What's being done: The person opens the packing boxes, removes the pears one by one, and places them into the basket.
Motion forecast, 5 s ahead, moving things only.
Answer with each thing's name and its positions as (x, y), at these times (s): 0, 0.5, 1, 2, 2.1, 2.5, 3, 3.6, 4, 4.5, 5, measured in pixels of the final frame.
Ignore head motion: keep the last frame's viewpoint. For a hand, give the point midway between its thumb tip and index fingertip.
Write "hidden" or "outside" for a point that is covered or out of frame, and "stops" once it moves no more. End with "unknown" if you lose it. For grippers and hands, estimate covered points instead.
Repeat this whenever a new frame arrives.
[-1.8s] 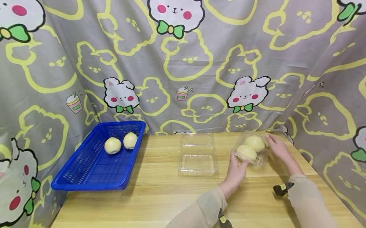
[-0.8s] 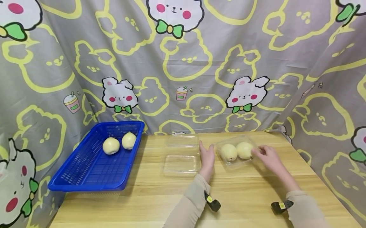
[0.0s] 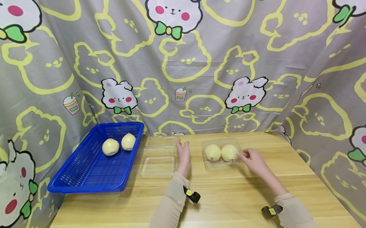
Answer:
clear plastic clamshell box: (221, 154) (215, 153) stops
pale yellow pear: (213, 153) (207, 152) stops
left hand: (183, 141) (192, 144) (203, 147) (230, 169) (230, 169) (230, 167) stops
right hand: (242, 154) (235, 154) (235, 152) (234, 145) (234, 145) (234, 147) (234, 147) (234, 147) (233, 149) (232, 150) (230, 149)

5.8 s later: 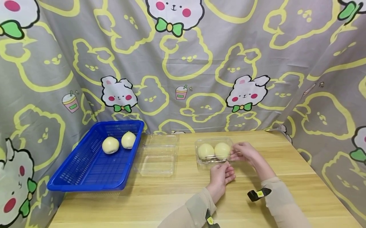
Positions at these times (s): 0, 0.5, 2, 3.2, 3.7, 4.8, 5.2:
left hand: (231, 165) (229, 167) (199, 143) (194, 144) (194, 144) (199, 150) (199, 150)
right hand: (233, 148) (235, 149) (238, 148) (212, 175) (209, 168) stops

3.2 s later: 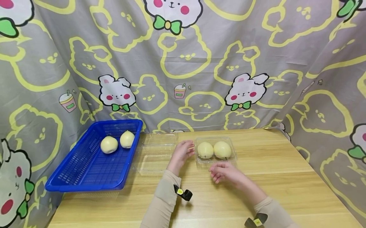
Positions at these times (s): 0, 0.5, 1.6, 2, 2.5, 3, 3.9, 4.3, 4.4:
left hand: (193, 143) (193, 142) (198, 149) (198, 149) (197, 148) (197, 148) (197, 146) (195, 143) (196, 142)
right hand: (211, 173) (209, 167) (210, 165) (210, 166) (210, 166) (210, 166) (208, 167) (211, 166) (212, 166)

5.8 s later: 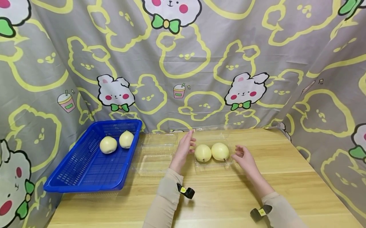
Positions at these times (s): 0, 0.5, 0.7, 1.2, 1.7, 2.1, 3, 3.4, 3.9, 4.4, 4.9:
left hand: (193, 131) (193, 129) (193, 128) (193, 130) (192, 131) (192, 132) (194, 134) (202, 137) (211, 146) (211, 152) (209, 156)

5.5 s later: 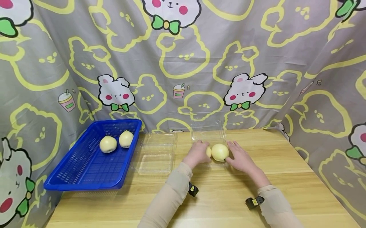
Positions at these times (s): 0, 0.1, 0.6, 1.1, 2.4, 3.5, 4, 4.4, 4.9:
pale yellow pear: (204, 152) (204, 151) (203, 148) (201, 146) (178, 134) (149, 126) (133, 126) (122, 126) (119, 132)
left hand: (210, 153) (210, 153) (208, 148) (207, 145) (183, 135) (152, 127) (135, 125) (123, 125) (120, 129)

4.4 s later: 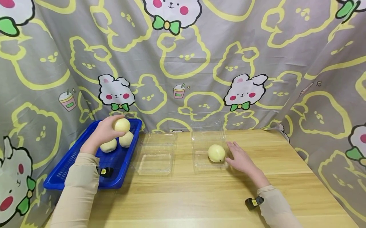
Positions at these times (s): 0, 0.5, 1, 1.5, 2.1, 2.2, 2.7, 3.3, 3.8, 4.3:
pale yellow pear: (122, 126) (119, 131) (119, 139) (119, 144) (121, 147) (121, 148) (121, 150) stops
left hand: (123, 125) (120, 129) (122, 138) (121, 142) (122, 147) (122, 147) (122, 150) (122, 148) (122, 146) (119, 137)

